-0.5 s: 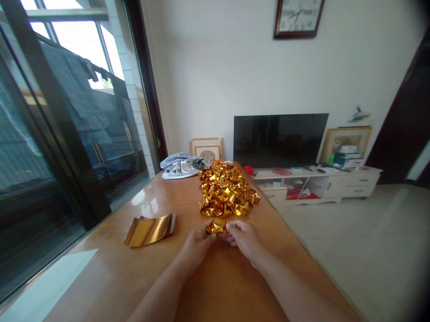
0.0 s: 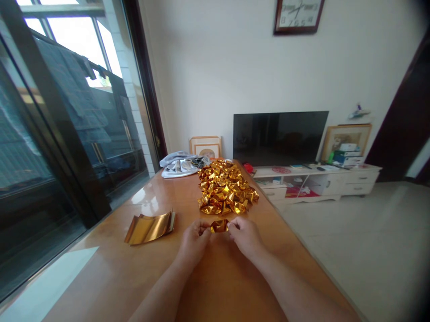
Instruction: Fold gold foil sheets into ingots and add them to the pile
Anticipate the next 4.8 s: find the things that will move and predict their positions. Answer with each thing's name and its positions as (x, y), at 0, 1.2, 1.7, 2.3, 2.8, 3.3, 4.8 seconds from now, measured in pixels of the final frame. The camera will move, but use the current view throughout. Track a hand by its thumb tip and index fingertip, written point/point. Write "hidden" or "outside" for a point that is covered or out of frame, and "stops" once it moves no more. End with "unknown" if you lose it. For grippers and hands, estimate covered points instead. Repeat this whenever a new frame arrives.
gold foil ingot: (218, 226) (216, 227) (219, 228) (219, 228) (219, 228) (218, 229) (211, 220)
left hand: (212, 230)/(211, 228) (209, 231)/(212, 234) (208, 231)/(209, 235) (208, 232)/(208, 239) (211, 233)/(211, 240) (211, 231)/(210, 238) (204, 229)/(203, 234)
right hand: (230, 225)/(230, 232) (226, 230)/(221, 228) (230, 229)/(232, 236) (229, 231)/(230, 238) (228, 233)/(228, 238) (227, 233)/(228, 238) (232, 232)/(228, 235)

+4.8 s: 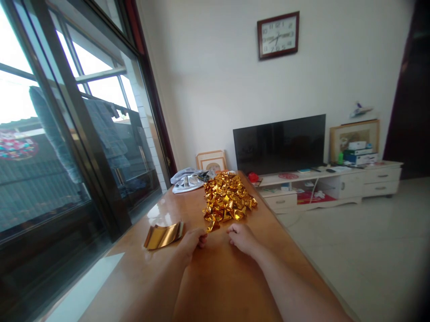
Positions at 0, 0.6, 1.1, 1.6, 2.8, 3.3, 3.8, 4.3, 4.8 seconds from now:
gold foil ingot: (212, 225) (204, 219) (205, 211) hidden hidden hidden hidden hidden hidden
left hand: (207, 232)/(206, 237) (197, 228)/(195, 232) (202, 215)/(200, 220) unknown

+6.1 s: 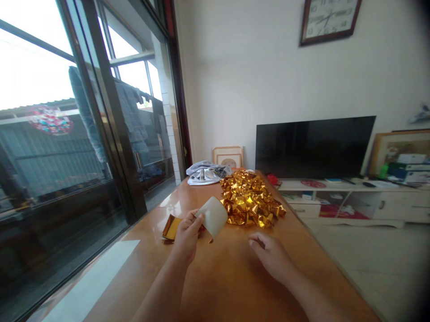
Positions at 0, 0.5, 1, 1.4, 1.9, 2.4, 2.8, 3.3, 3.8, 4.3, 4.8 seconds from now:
gold foil sheet with white back: (212, 217) (240, 254) (248, 255) (248, 249) (245, 244) stops
left hand: (205, 215)/(205, 214) (227, 235)/(226, 235) (243, 264)/(240, 257) (240, 277)/(243, 270) (238, 264)/(240, 270) (237, 266)/(238, 270) (236, 262)/(236, 270) (238, 256)/(233, 267) stops
right hand: (251, 242)/(249, 244) (249, 247)/(249, 231) (258, 254)/(256, 249) (258, 251)/(256, 247) (259, 257)/(259, 260) (261, 268)/(260, 272) (259, 261)/(265, 267) stops

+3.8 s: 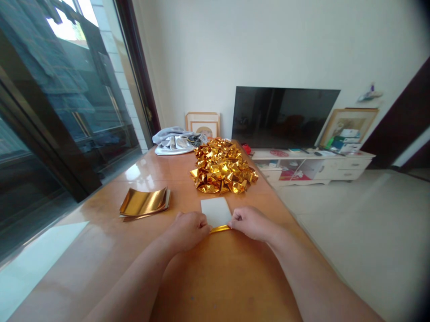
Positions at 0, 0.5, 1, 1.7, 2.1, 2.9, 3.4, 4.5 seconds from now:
left hand: (209, 227)/(202, 234) (210, 226)/(202, 234) (211, 227)/(203, 234) (211, 228)/(215, 225) (212, 229)/(225, 232) (207, 229)/(224, 232) (211, 229)/(224, 232) (203, 232)/(215, 236)
right hand: (231, 224)/(236, 228) (230, 225)/(236, 227) (230, 225)/(237, 227) (231, 227)/(236, 227) (232, 226)/(237, 226) (237, 242)/(225, 239) (239, 232)/(235, 231) (223, 243)/(222, 242)

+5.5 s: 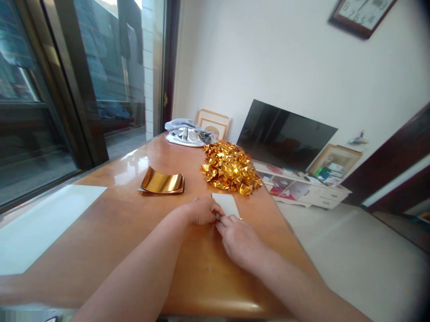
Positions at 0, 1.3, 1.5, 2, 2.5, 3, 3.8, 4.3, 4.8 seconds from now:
gold foil sheet with white back: (226, 205) (227, 206) (226, 206) (232, 201) (234, 197) (229, 195) (229, 195) (232, 185) (227, 201)
left hand: (215, 220)/(224, 220) (212, 216)/(224, 219) (211, 217)/(223, 219) (223, 191)/(216, 197) (235, 203)/(233, 204) (225, 196)/(222, 195) (225, 191)/(221, 191) (222, 195)/(224, 194) (225, 219)/(232, 222)
right hand: (224, 233)/(219, 231) (244, 218)/(241, 219) (238, 220)/(237, 222) (239, 213)/(242, 215) (237, 213)/(239, 215) (250, 201)/(249, 207) (246, 204)/(245, 210) (247, 204)/(245, 208) (238, 219)/(237, 218)

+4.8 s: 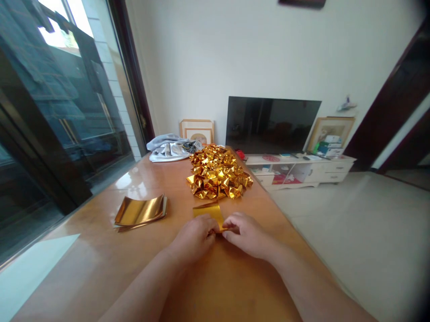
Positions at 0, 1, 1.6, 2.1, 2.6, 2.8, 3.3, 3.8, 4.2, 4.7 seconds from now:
gold foil sheet with white back: (210, 216) (209, 223) (209, 222) (209, 220) (209, 221) (209, 220) (209, 222) (209, 221) (206, 222) (206, 223)
left hand: (210, 237)/(219, 239) (200, 237)/(202, 239) (199, 237)/(201, 238) (197, 237)/(209, 231) (201, 238)/(218, 238) (200, 238)/(218, 238) (200, 238)/(217, 238) (198, 238)/(216, 237) (198, 239)/(215, 237) (197, 241)/(210, 238)
right hand: (226, 233)/(225, 232) (223, 225)/(225, 229) (222, 227)/(225, 229) (223, 227)/(225, 228) (230, 222)/(225, 224) (232, 231)/(222, 227) (238, 245)/(225, 234) (243, 244)/(228, 235) (230, 244)/(219, 238) (221, 249)/(218, 245)

